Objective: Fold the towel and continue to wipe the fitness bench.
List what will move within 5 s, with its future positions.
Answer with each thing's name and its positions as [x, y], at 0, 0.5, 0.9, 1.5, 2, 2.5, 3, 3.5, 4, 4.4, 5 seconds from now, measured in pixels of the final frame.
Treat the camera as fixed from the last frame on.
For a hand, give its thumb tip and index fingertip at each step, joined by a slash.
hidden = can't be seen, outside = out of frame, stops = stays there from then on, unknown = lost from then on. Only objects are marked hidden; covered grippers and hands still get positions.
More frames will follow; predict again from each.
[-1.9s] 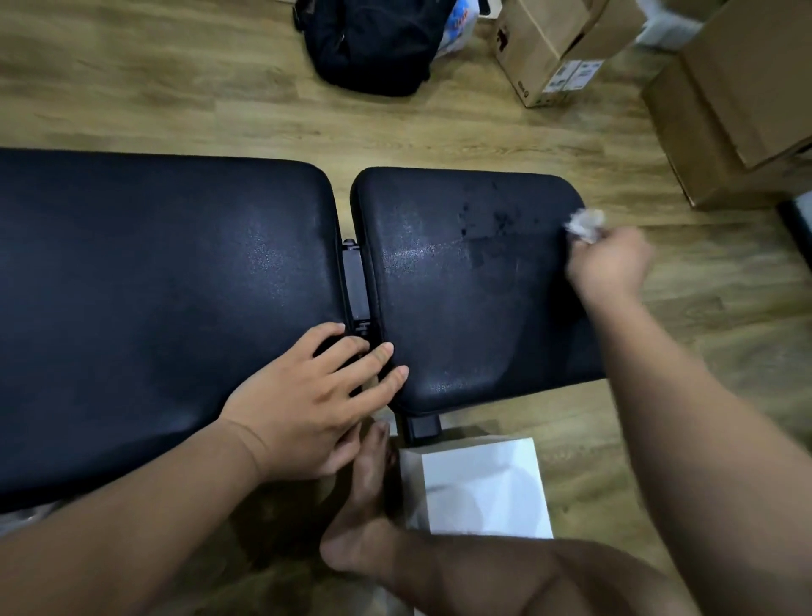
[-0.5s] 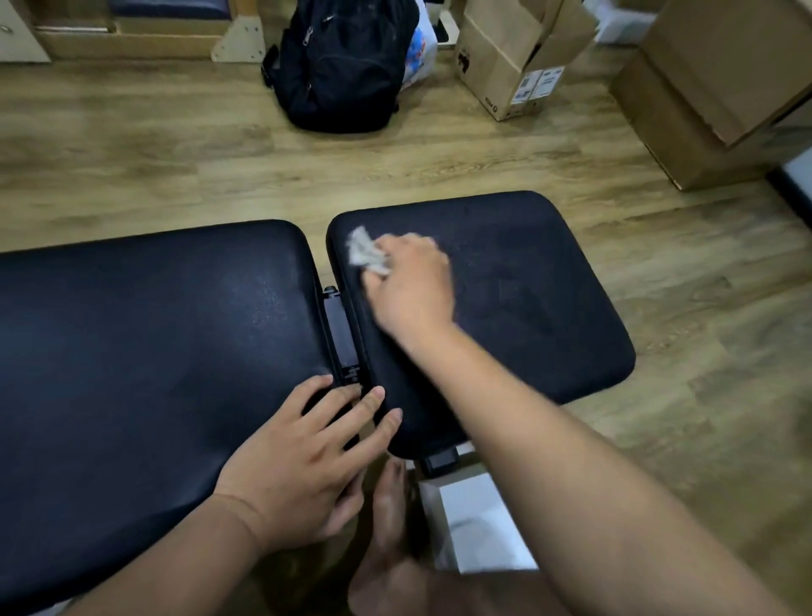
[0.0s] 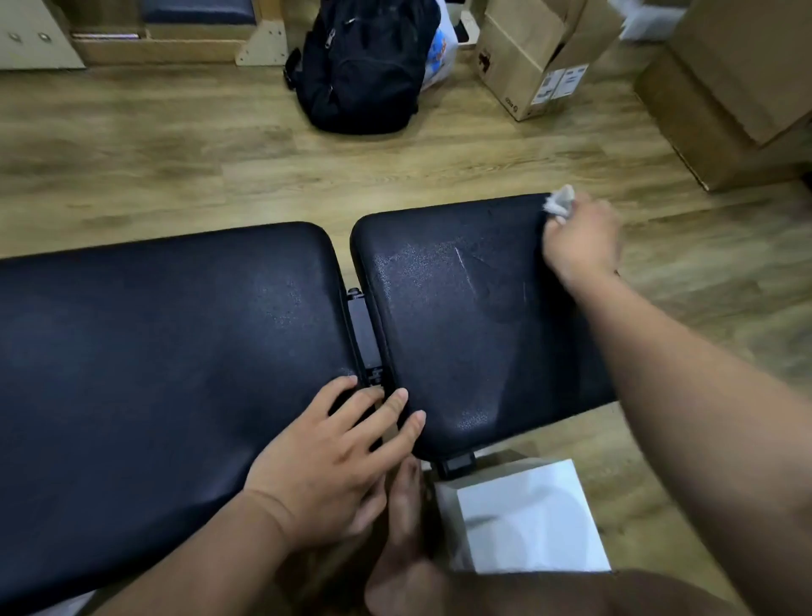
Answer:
small grey-white towel: [560, 203] [565, 216] [364, 258] [359, 250] [476, 194] [575, 195] [436, 237] [355, 313] [536, 253] [610, 276] [569, 311]
right hand: [543, 223]/[545, 216] [562, 234]/[567, 219] [374, 266]/[362, 252] [379, 252]/[360, 242] [475, 209]/[462, 205] [585, 214]/[598, 216] [465, 251]/[467, 242] [360, 325]/[360, 304] [511, 284]/[517, 285] [613, 294]/[615, 295] [592, 333]/[590, 319]

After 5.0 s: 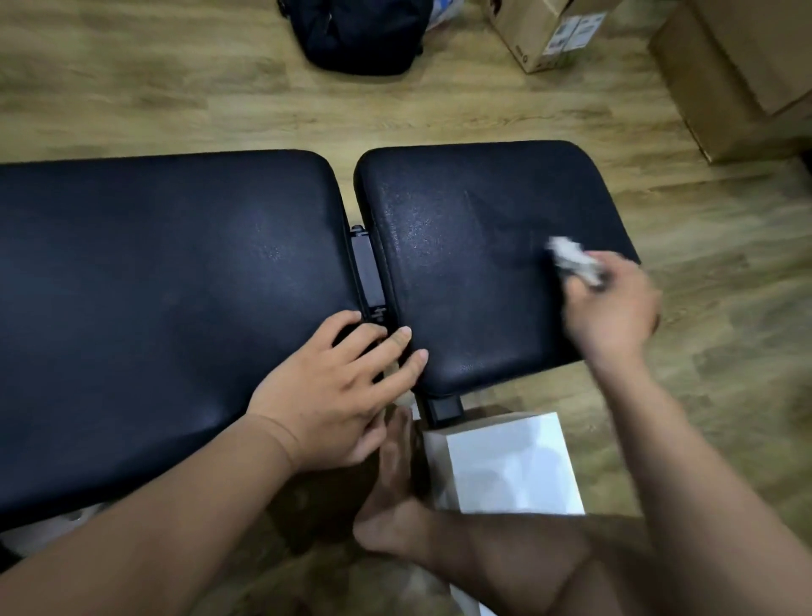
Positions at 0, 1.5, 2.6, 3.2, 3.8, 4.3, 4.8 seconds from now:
small grey-white towel: [575, 260] [405, 415] [363, 192] [352, 175] [366, 142] [434, 150] [502, 159]
right hand: [596, 282]/[595, 269] [409, 418]/[408, 389] [363, 215]/[372, 210] [354, 184]/[348, 181] [365, 138]/[382, 151] [383, 127]/[399, 145] [387, 128]/[408, 142]

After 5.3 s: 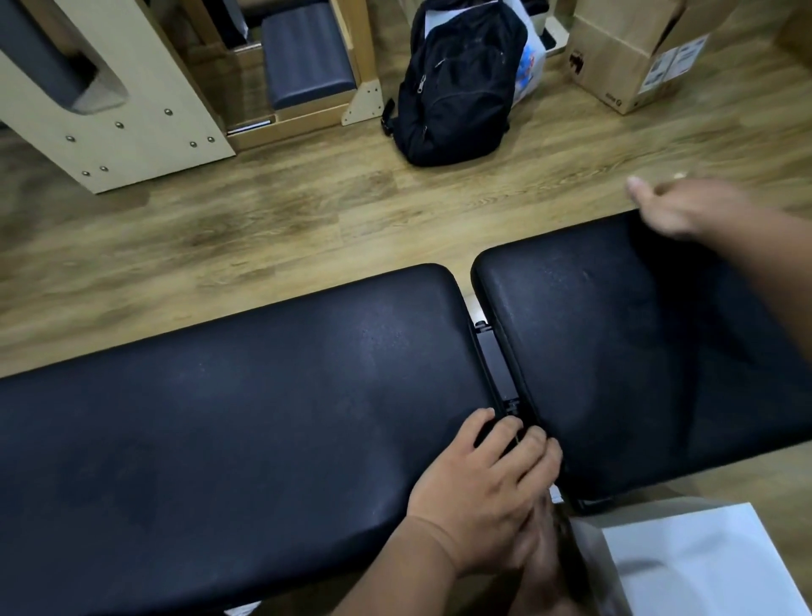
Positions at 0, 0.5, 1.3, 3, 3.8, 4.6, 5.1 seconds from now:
small grey-white towel: [703, 254] [777, 268] [723, 216] [755, 435] [554, 408] [558, 460] outside
left hand: [531, 513]/[538, 442] [528, 515]/[539, 443] [533, 503]/[535, 438] [549, 510]/[532, 434] [519, 502]/[535, 412] [521, 495]/[533, 408] [520, 492]/[534, 413]
right hand: [623, 170]/[667, 190] [729, 193]/[741, 232] [720, 161]/[691, 207] [742, 423]/[727, 398] [538, 422]/[537, 379] [555, 478]/[560, 476] outside

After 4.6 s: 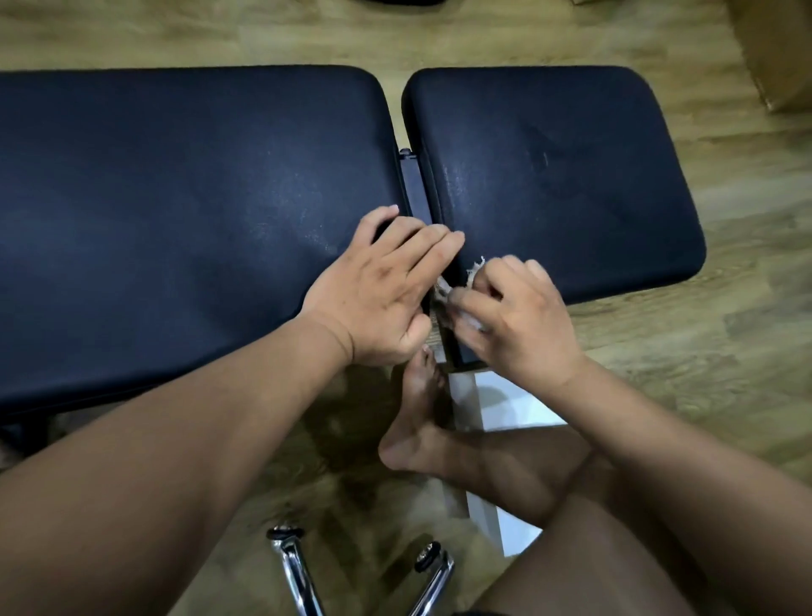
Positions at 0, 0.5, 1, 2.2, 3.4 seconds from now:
small grey-white towel: [459, 285] [671, 307] [492, 356] outside outside
left hand: [422, 308]/[445, 234] [421, 307]/[446, 240] [421, 308]/[443, 238] outside outside/[665, 552]
right hand: [454, 299]/[458, 299] [689, 286]/[704, 280] [519, 333]/[527, 302] outside outside

